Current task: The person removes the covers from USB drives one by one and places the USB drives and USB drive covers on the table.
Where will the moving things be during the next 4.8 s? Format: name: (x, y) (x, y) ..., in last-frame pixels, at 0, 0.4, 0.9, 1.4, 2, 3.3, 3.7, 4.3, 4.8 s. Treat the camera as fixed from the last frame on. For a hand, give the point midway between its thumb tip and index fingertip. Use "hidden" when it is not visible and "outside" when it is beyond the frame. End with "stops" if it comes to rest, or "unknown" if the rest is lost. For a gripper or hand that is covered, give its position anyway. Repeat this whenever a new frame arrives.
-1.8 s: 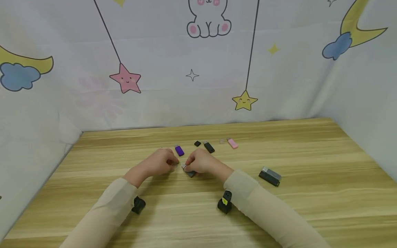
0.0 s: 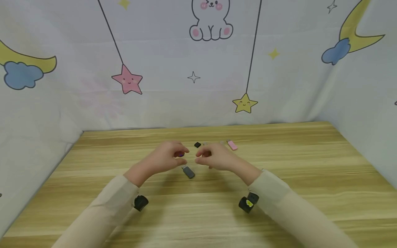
black USB cap: (261, 176) (261, 176) (261, 176) (261, 176) (261, 176) (261, 179) (261, 181) (261, 178) (253, 173)
left hand: (185, 157) (199, 157) (218, 159) (240, 164) (254, 168) (255, 180) (254, 183) (257, 180) (252, 175)
right hand: (193, 159) (213, 159) (239, 160) (256, 166) (262, 174) (261, 181) (259, 181) (258, 179) (252, 175)

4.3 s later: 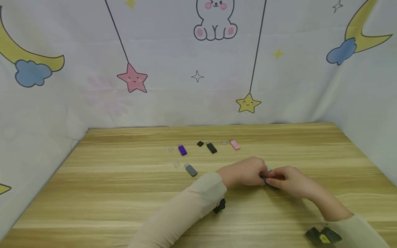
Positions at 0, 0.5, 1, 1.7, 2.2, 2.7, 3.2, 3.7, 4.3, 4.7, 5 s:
black USB drive: (270, 183) (265, 179) (252, 176) (235, 187) (232, 194) (233, 196) (230, 195) (231, 195) (230, 194) (229, 191) (229, 190)
black USB cap: (263, 178) (256, 173) (245, 171) (227, 183) (223, 191) (223, 191) (222, 191) (222, 191) (221, 190) (219, 187) (219, 187)
left hand: (259, 180) (254, 174) (244, 174) (227, 185) (225, 191) (224, 192) (222, 191) (222, 191) (221, 191) (219, 187) (218, 186)
right hand: (260, 179) (255, 174) (244, 173) (227, 185) (222, 191) (222, 192) (221, 192) (220, 190) (220, 190) (219, 188) (219, 186)

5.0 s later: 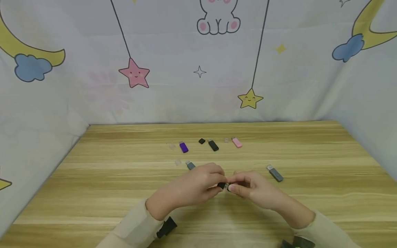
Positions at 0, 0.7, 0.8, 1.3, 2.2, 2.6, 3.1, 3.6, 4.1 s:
black USB drive: (232, 189) (233, 179) (233, 176) (231, 163) (222, 156) (221, 159) (223, 162) stops
black USB cap: (221, 185) (213, 169) (211, 164) (209, 156) (207, 151) (208, 152) stops
left hand: (221, 185) (212, 170) (210, 166) (207, 158) (205, 152) (207, 152) (206, 154) stops
right hand: (222, 185) (222, 174) (223, 170) (222, 158) (216, 152) (216, 155) (215, 158) stops

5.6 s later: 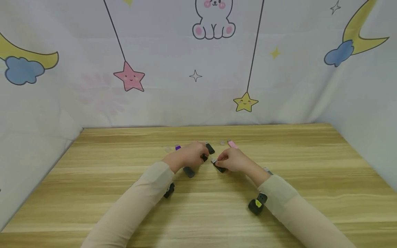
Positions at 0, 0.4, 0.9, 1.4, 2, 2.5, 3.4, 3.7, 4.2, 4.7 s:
left hand: (202, 157) (206, 155) (221, 153) (240, 155) (254, 159) (259, 164) (260, 170) (259, 171) (259, 172) (255, 167)
right hand: (213, 162) (219, 155) (236, 154) (254, 158) (265, 163) (266, 168) (264, 175) (264, 176) (264, 177) (261, 172)

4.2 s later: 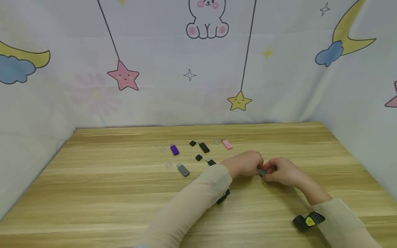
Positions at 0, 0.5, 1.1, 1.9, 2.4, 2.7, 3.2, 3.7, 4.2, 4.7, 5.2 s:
gray USB drive: (263, 173) (260, 169) (247, 168) (229, 180) (226, 186) (226, 188) stops
clear USB cap: (259, 169) (256, 165) (241, 164) (222, 178) (219, 185) (219, 187) (219, 189) (218, 187) stops
left hand: (252, 170) (248, 165) (238, 167) (221, 179) (218, 186) stops
right hand: (258, 174) (255, 169) (242, 169) (224, 180) (221, 186) (218, 188) stops

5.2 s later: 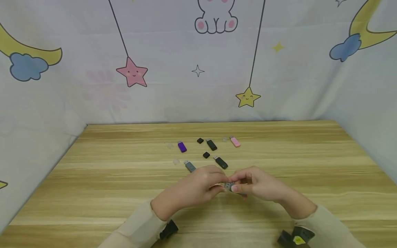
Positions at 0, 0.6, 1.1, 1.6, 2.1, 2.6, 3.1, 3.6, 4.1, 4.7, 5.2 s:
gray USB drive: (235, 189) (240, 179) (248, 165) (250, 156) (249, 150) (248, 150) (246, 153) (246, 156) stops
clear USB cap: (223, 185) (222, 174) (225, 156) (228, 144) (231, 141) (232, 142) (232, 146) (232, 149) stops
left hand: (224, 185) (221, 176) (224, 158) (227, 148) (230, 144) (231, 143) (230, 145) (230, 148) (230, 150) (225, 150) (225, 152)
right hand: (224, 186) (232, 177) (238, 162) (241, 152) (241, 146) (240, 146) (238, 150) (238, 152) stops

